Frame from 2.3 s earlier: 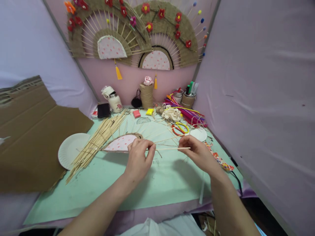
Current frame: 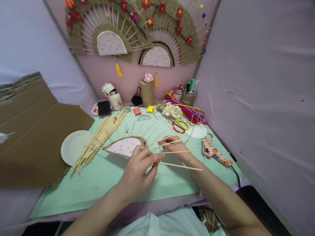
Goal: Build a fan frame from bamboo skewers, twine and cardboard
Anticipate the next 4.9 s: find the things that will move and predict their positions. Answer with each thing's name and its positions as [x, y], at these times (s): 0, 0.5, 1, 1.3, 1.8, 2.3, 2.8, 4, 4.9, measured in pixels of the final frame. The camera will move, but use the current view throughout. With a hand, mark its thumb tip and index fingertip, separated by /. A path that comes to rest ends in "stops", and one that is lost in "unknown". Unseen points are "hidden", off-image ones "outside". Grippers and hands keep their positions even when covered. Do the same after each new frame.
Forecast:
left hand: [155, 162]/[165, 156] [153, 159]/[162, 151] [154, 157]/[161, 147] [154, 157]/[162, 148] [155, 158]/[164, 150] [155, 159]/[164, 152] [157, 160]/[163, 152] [156, 157]/[160, 159] [155, 158]/[158, 161]
right hand: [158, 142]/[159, 145] [166, 143]/[165, 143] [163, 159]/[159, 156] [159, 152]/[159, 149] [161, 151]/[162, 150] [161, 149]/[162, 148] stops

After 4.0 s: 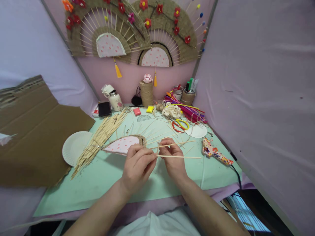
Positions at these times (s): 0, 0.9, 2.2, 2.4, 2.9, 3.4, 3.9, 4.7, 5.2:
semicircular fan frame with bamboo skewers: [125, 144] [126, 143] [125, 141] [125, 141] [114, 130] [129, 111] [129, 110] [124, 102] [137, 108]
floral hot glue gun: [214, 152] [214, 152] [214, 152] [214, 152] [214, 152] [214, 152] [215, 151] [205, 132] [184, 109]
strand of jute twine: [158, 149] [158, 151] [158, 147] [158, 147] [166, 129] [166, 117] [163, 115] [156, 95] [166, 96]
left hand: [154, 156]/[158, 158] [153, 158]/[156, 160] [153, 151]/[157, 148] [151, 151]/[156, 146] [152, 127]/[154, 124] [150, 101]/[149, 101] [149, 90]/[146, 85] [145, 84]/[146, 82] [161, 90]/[166, 89]
right hand: [159, 146]/[161, 145] [160, 146]/[161, 147] [160, 145]/[161, 146] [160, 145]/[161, 145] [163, 141]/[163, 141] [201, 141]/[200, 139] [220, 154]/[219, 146] [200, 137]/[192, 136] [178, 115]/[172, 120]

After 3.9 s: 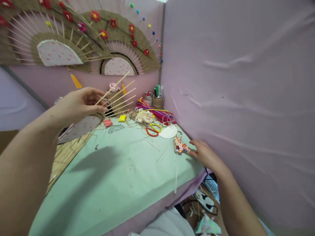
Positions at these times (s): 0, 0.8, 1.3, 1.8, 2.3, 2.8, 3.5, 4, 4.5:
semicircular fan frame with bamboo skewers: [86, 126] [74, 119] [93, 123] [99, 125] [99, 125] [99, 125] stops
floral hot glue gun: [183, 148] [166, 135] [144, 116] [147, 114] [147, 113] [146, 113] [146, 114] [173, 133] [182, 145]
strand of jute twine: [129, 125] [114, 106] [125, 106] [130, 105] [130, 105] [129, 105] [129, 106] [130, 105] [126, 102]
left hand: [107, 102]/[105, 97] [98, 97]/[102, 94] [118, 101]/[124, 99] [122, 102]/[129, 101] [124, 102]/[129, 102] [123, 101]/[129, 102] [124, 102]/[128, 103] [122, 100]/[126, 99] [119, 98]/[124, 96]
right hand: [187, 149]/[186, 142] [162, 140]/[158, 140] [139, 123]/[137, 128] [141, 121]/[140, 128] [141, 120]/[141, 129] [141, 121]/[143, 132] [141, 120]/[143, 131] [169, 137]/[169, 135] [186, 146]/[185, 141]

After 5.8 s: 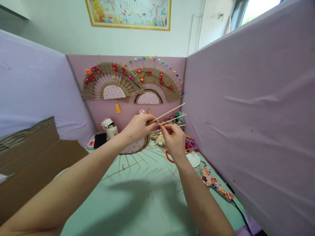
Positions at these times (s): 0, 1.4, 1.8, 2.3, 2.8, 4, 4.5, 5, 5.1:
semicircular fan frame with bamboo skewers: [138, 146] [140, 147] [140, 147] [141, 148] [141, 148] [136, 148] [138, 167] [149, 174] [146, 168]
strand of jute twine: [160, 125] [161, 126] [160, 126] [160, 127] [161, 127] [166, 130] [172, 150] [197, 185] [198, 187]
left hand: [156, 124]/[157, 127] [158, 125]/[157, 129] [158, 126]/[157, 129] [158, 127]/[157, 130] [160, 121]/[155, 130] [121, 132]/[121, 134] [132, 174]/[142, 172] [150, 177]/[153, 169] [147, 173]/[150, 164]
right hand: [162, 127]/[162, 130] [161, 127]/[160, 127] [160, 126]/[160, 128] [161, 127]/[160, 128] [161, 127]/[160, 123] [168, 128]/[165, 126] [174, 146]/[172, 144] [198, 176]/[194, 167] [203, 178]/[202, 167]

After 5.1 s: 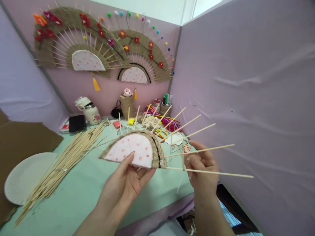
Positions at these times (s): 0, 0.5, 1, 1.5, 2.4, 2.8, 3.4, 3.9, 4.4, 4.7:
semicircular fan frame with bamboo skewers: [134, 149] [107, 132] [102, 137] [103, 138] [98, 138] [99, 138] [101, 138] [101, 139] [103, 138] [107, 138]
strand of jute twine: [184, 161] [138, 145] [131, 152] [132, 155] [129, 154] [130, 152] [131, 153] [132, 153] [134, 153] [136, 155]
left hand: [135, 154]/[138, 145] [109, 136]/[112, 130] [105, 141]/[109, 135] [106, 142]/[110, 138] [114, 146]/[122, 144] [113, 145]/[125, 145] [115, 146]/[126, 144] [115, 146]/[126, 145] [116, 148]/[127, 147] [118, 150]/[128, 149]
right hand: [189, 154]/[188, 144] [141, 146]/[140, 147] [130, 151]/[133, 150] [132, 151]/[133, 154] [131, 159]/[133, 149] [136, 157]/[139, 145] [135, 156]/[139, 145] [135, 156]/[140, 144] [136, 152]/[139, 143] [137, 151]/[140, 150]

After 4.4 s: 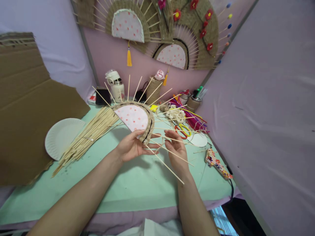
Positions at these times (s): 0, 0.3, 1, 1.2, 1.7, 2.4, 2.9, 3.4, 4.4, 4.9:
semicircular fan frame with bamboo skewers: [134, 118] [138, 118] [140, 120] [139, 120] [134, 119] stops
strand of jute twine: [162, 142] [163, 145] [162, 151] [163, 148] [167, 144] [158, 143] stops
right hand: [165, 142]/[169, 133] [165, 141]/[167, 141] [169, 142]/[171, 140] [169, 143]/[170, 138] [175, 138]/[177, 137] [163, 145]/[160, 142] [162, 146]/[160, 143] [164, 144]/[167, 139] [162, 146]/[168, 134] [162, 147]/[170, 133]

